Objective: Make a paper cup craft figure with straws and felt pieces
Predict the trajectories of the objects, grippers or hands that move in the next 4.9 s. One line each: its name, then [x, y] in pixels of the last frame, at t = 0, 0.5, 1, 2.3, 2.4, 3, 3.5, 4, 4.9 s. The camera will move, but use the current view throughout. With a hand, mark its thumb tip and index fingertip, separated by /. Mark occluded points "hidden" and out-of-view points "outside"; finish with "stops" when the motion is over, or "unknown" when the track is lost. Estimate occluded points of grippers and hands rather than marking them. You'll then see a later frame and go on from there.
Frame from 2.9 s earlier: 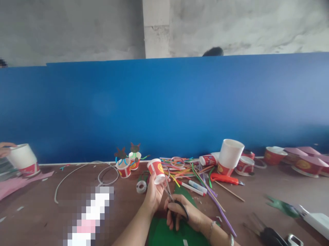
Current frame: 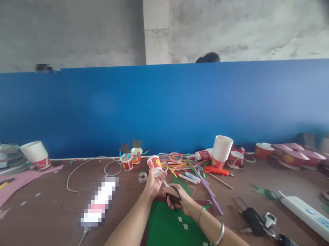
red paper cup: [155, 165] [155, 165] [156, 165] [157, 165] [157, 165] [159, 165] [157, 166] [158, 166] [169, 176]
black-handled scissors: [171, 191] [171, 191] [173, 195] [173, 190] [172, 190] [172, 187] [174, 184] [173, 191] [177, 192]
left hand: [154, 164]/[159, 168] [153, 163]/[160, 167] [157, 164]/[161, 168] [157, 165]/[163, 169] [157, 165]/[163, 169] [158, 166]/[165, 170] [156, 165]/[160, 165] [156, 164]/[159, 167] [176, 184]/[167, 173]
right hand: [165, 188]/[165, 195] [163, 188]/[164, 194] [164, 189]/[167, 195] [165, 190]/[170, 192] [165, 193]/[171, 192] [169, 191]/[172, 189] [171, 179]/[170, 189] [168, 194]/[170, 191] [191, 181]/[190, 185]

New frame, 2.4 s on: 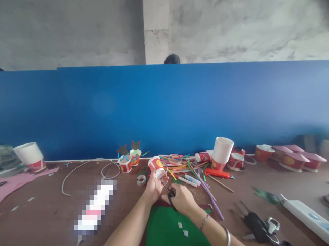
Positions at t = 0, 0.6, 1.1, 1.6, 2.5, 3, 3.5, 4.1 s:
red paper cup: [156, 167] [158, 167] [156, 168] [157, 168] [168, 179] [166, 183] [163, 180] [165, 181]
wooden stick: [208, 190] [208, 190] [208, 190] [208, 190] hidden hidden [204, 169] [182, 172]
left hand: [156, 167]/[163, 171] [157, 168]/[165, 172] [155, 167]/[159, 167] [155, 166]/[158, 169] [176, 187]/[166, 176] [175, 192]/[164, 179] [171, 188]/[160, 176] [171, 188]/[162, 174]
right hand: [164, 196]/[171, 195] [168, 194]/[171, 192] [171, 182]/[170, 192] [167, 198]/[169, 194] [191, 184]/[190, 187] unknown

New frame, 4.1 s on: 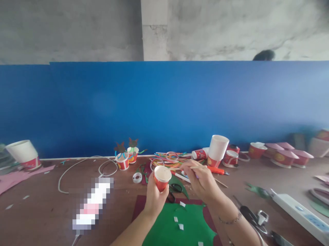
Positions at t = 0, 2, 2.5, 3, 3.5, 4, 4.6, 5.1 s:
red paper cup: [162, 178] [167, 185] [159, 184] [154, 180] [161, 178] [166, 182] [167, 186] [167, 187]
wooden stick: [177, 169] [153, 200] [173, 172] [195, 162] [183, 171] [187, 170] [184, 171] [184, 174]
left hand: [167, 185]/[159, 171] [177, 195]/[169, 176] [166, 183]/[163, 175] [159, 177]/[157, 170] [169, 185]/[160, 172] [172, 190]/[166, 172] [173, 194]/[169, 177] [172, 193]/[169, 178]
right hand: [185, 168]/[181, 173] [169, 168]/[169, 175] [179, 164]/[180, 169] [214, 153]/[215, 161] [180, 165]/[179, 173] [174, 173]/[177, 176] [172, 177]/[176, 180] [172, 178]/[176, 182]

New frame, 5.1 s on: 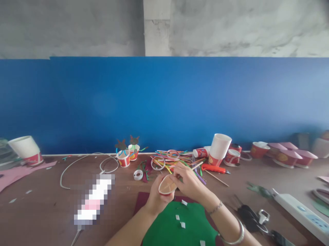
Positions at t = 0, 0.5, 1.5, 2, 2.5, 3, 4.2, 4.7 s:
red paper cup: [168, 185] [167, 180] hidden hidden hidden [162, 177] [167, 183] [167, 183]
wooden stick: [186, 172] [176, 176] [144, 206] [160, 209] [187, 194] [206, 183] [187, 173] [184, 176]
right hand: [173, 176]/[177, 180] [175, 171]/[173, 170] [167, 181]/[162, 163] [161, 195]/[159, 199] [176, 184]/[168, 185] [197, 162]/[187, 154] [179, 171]/[179, 181] [175, 174]/[177, 185]

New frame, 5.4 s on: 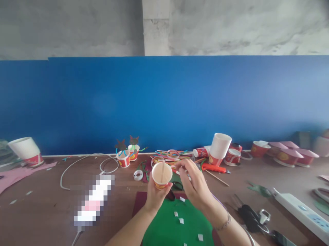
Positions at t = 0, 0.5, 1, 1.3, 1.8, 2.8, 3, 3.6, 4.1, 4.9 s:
red paper cup: [162, 176] [154, 170] [149, 169] [151, 170] [148, 170] [152, 168] [156, 170] [161, 178] [156, 172] [154, 173]
wooden stick: [162, 172] [146, 156] [174, 197] [180, 200] [181, 209] [179, 176] [181, 178] stops
yellow straw: hidden [168, 170] [168, 170] [168, 170] [168, 170] [168, 170] [168, 170] [174, 168] [179, 166] [171, 191]
left hand: [171, 183]/[163, 170] [158, 173]/[157, 167] [151, 168]/[153, 166] [155, 170]/[155, 168] [150, 167]/[152, 168] [158, 171]/[155, 167] [164, 176]/[157, 168] [166, 181]/[167, 174] [163, 178]/[164, 172] [167, 179]/[168, 183]
right hand: [179, 173]/[174, 171] [165, 188]/[162, 193] [171, 195]/[167, 198] [163, 185]/[163, 195] [165, 192]/[165, 201] [186, 181]/[183, 182] [188, 181]/[184, 182] [172, 181]/[168, 175] [186, 162]/[184, 163] [181, 170]/[175, 171]

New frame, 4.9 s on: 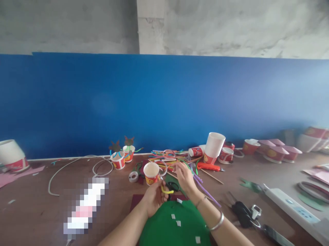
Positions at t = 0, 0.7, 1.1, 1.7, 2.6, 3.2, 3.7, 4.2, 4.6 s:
yellow straw: [167, 191] [169, 207] [166, 205] [165, 206] [164, 210] [155, 180] [163, 201] [162, 201] [160, 205]
orange straw: hidden [183, 163] [173, 192] [169, 176] [165, 202] [153, 184] [162, 195] [162, 203] [161, 202]
pale pink straw: hidden hidden [180, 191] [180, 182] [179, 199] [178, 187] [165, 185] stops
left hand: [163, 179]/[164, 184] [165, 179]/[167, 187] [165, 179]/[169, 186] [167, 181]/[169, 184] [169, 183]/[170, 185] [164, 181]/[166, 189] [169, 179]/[169, 185] [170, 184]/[170, 190] [169, 184]/[171, 190]
right hand: [177, 170]/[170, 171] [182, 160]/[179, 159] [169, 170]/[168, 172] [172, 167]/[175, 169] [164, 180]/[164, 183] [170, 171]/[171, 173] [160, 175]/[162, 183] [162, 174]/[164, 176] [162, 175]/[163, 178]

